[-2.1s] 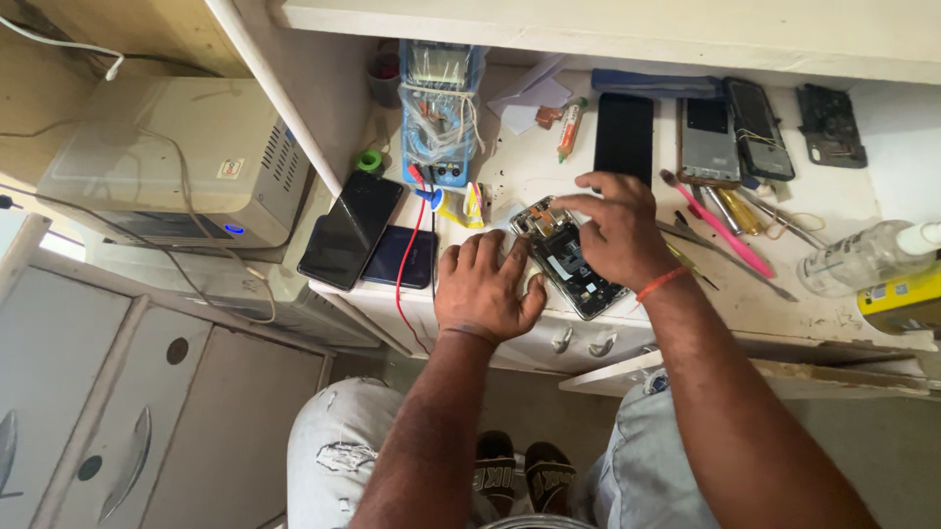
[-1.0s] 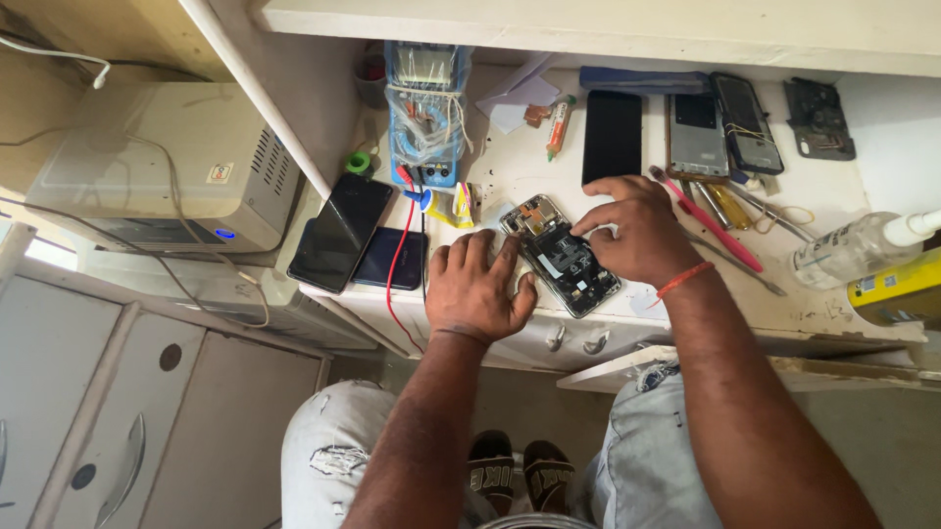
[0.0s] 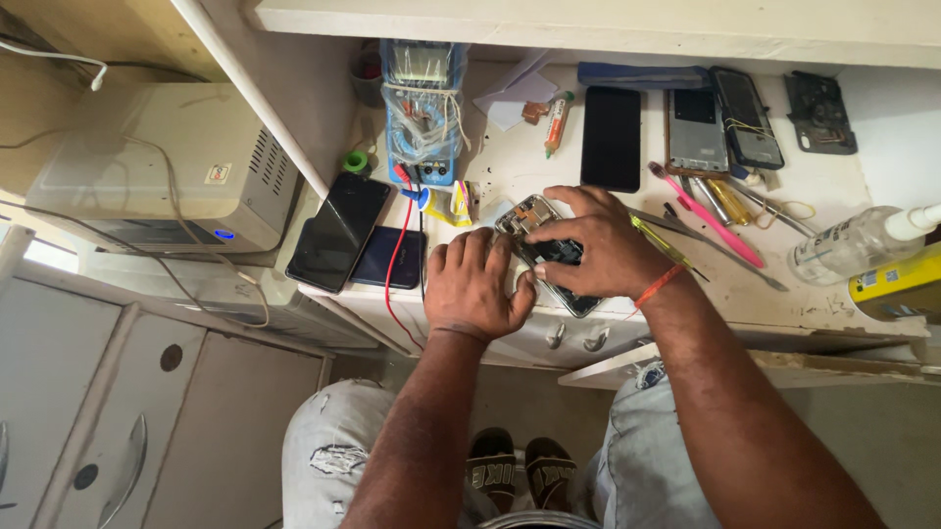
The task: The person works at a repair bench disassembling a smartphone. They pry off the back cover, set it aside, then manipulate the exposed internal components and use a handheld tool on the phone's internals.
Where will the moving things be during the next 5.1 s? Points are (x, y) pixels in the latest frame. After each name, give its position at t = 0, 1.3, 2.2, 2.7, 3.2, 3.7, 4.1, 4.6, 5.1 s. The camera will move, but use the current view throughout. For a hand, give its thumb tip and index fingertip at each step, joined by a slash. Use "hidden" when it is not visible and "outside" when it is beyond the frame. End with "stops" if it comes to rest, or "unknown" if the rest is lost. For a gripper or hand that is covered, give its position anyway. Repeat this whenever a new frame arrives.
left hand: (529, 276)/(505, 233) (528, 275)/(497, 240) (527, 277)/(496, 272) (527, 277)/(498, 272) (528, 277)/(497, 272) (527, 277)/(496, 273) (527, 277)/(497, 274) (522, 280)/(497, 271) (507, 286)/(490, 284)
right hand: (542, 275)/(531, 241) (543, 284)/(536, 227) (560, 262)/(523, 231) (570, 253)/(561, 238) (579, 243)/(557, 221) (573, 253)/(552, 238) (538, 283)/(554, 244) (543, 290)/(550, 240) (542, 285)/(540, 238)

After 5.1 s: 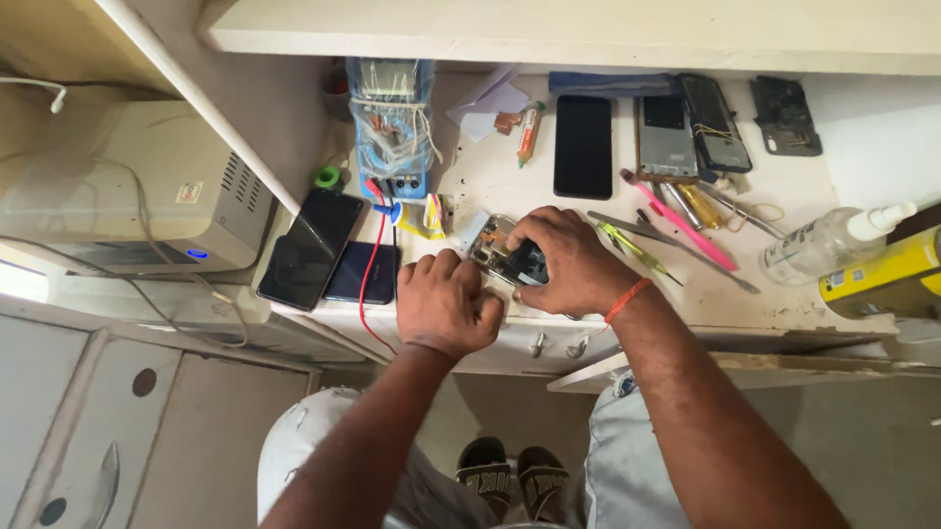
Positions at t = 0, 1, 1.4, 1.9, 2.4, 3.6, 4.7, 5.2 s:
left hand: (487, 296)/(470, 294) (470, 277)/(460, 270) (479, 281)/(461, 282) (483, 278)/(467, 281) stops
right hand: (522, 294)/(518, 247) (531, 290)/(525, 262) (530, 272)/(526, 257) (541, 259)/(527, 253) (543, 262)/(531, 255) (545, 262)/(535, 254) (544, 262)/(536, 253) (657, 214)/(641, 205)

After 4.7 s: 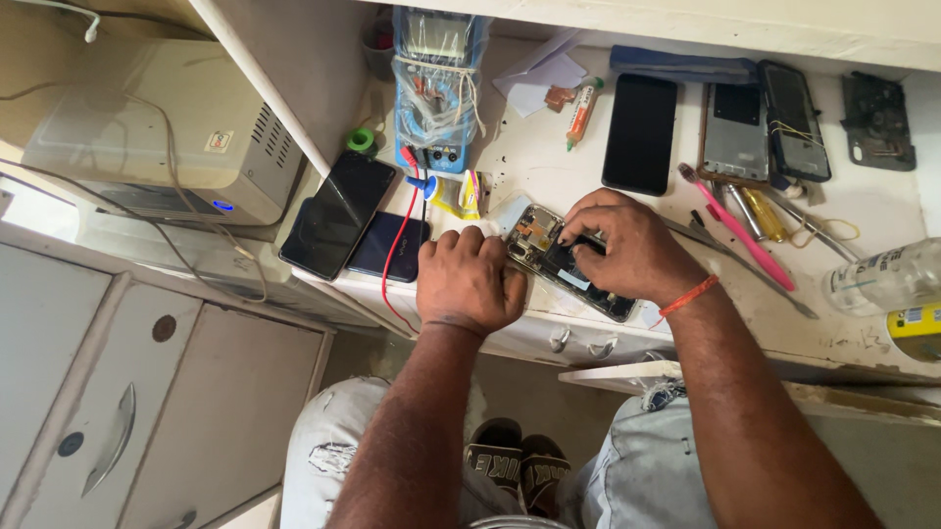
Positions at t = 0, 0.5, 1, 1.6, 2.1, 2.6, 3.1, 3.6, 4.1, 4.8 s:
metal tweezers: (682, 229) (682, 229) (682, 229) (708, 181) (661, 181) (639, 187) (628, 181) (605, 216) (588, 193) (588, 193)
right hand: (578, 254)/(569, 243) (709, 216)/(691, 204) (725, 245)/(716, 236) (727, 203)/(726, 196) (606, 201)/(609, 187) (602, 201)/(603, 208) (609, 203)/(622, 227) (597, 234)/(612, 221) (722, 227)/(723, 218) (693, 245)/(693, 235)

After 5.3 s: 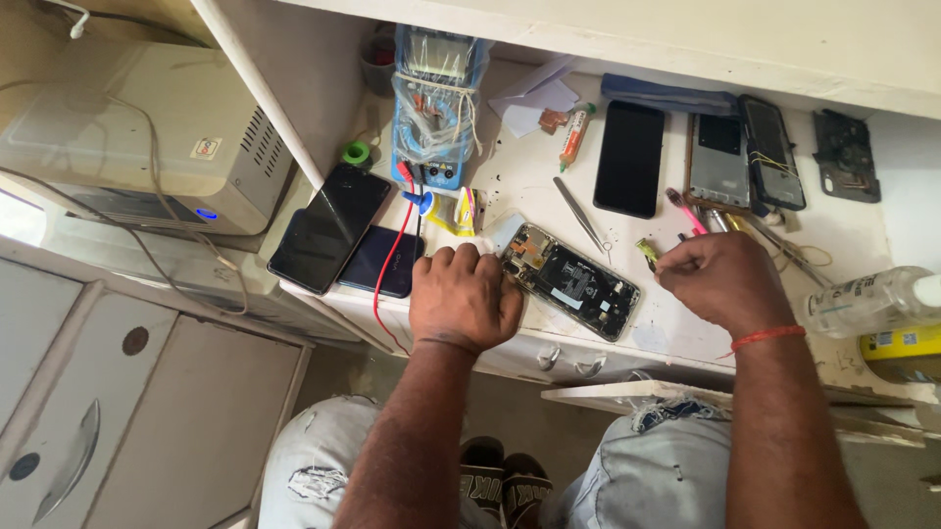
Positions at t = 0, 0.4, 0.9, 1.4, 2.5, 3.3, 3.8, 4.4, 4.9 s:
small black phone part: hidden (651, 264) (650, 262) (652, 264) (630, 232) hidden hidden hidden hidden
right hand: (661, 277)/(663, 269) (663, 276)/(661, 254) (658, 280)/(649, 252) (662, 278)/(654, 261) (654, 237)/(649, 229) (635, 257)/(633, 252) (635, 260)/(634, 254) (624, 255)/(623, 243) (610, 252)/(613, 250)

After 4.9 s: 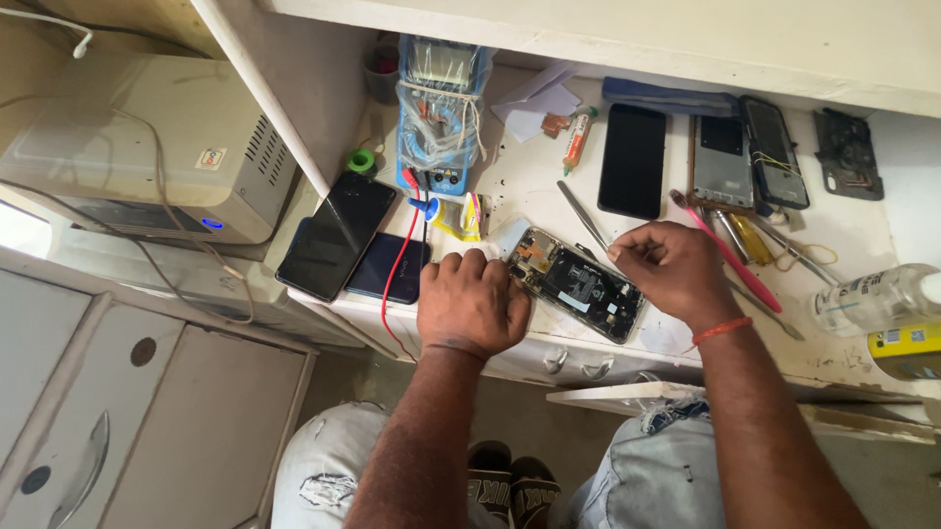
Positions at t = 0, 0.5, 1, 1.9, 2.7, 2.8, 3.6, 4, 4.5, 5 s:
yellow-green precision screwdriver: hidden hidden hidden hidden (674, 255) (673, 254) (672, 245) (669, 243) (665, 242) (657, 246)
left hand: (518, 287)/(495, 287) (516, 286)/(495, 287) (515, 287)/(494, 286) (516, 287)/(495, 288) (515, 287)/(496, 288) (515, 286)/(496, 285) (526, 288)/(507, 277) (524, 286)/(510, 276) (522, 286)/(508, 278) (513, 286)/(496, 282)
right hand: (614, 254)/(617, 251) (612, 253)/(615, 252) (613, 256)/(612, 256) (618, 240)/(623, 242) (683, 272)/(682, 259) (680, 271)/(679, 262) (679, 257)/(683, 244) (658, 240)/(664, 229) (648, 246)/(653, 234) (663, 261)/(667, 251)

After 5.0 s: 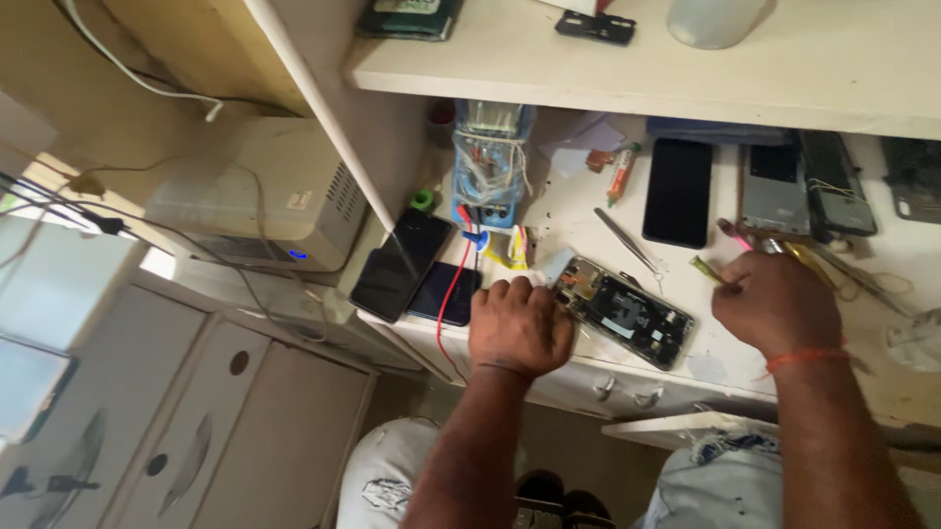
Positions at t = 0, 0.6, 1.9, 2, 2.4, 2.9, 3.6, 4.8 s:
yellow-green precision screwdriver: (713, 275) (717, 268) (731, 256) (736, 252) (750, 264) (750, 262) (736, 257) (709, 250)
right hand: (719, 291)/(724, 280) (728, 282)/(734, 275) (732, 267)/(749, 228) (734, 264)/(747, 221) (736, 266)/(751, 238) (737, 262)/(744, 240) (743, 225)/(762, 206) (717, 229)/(733, 204)

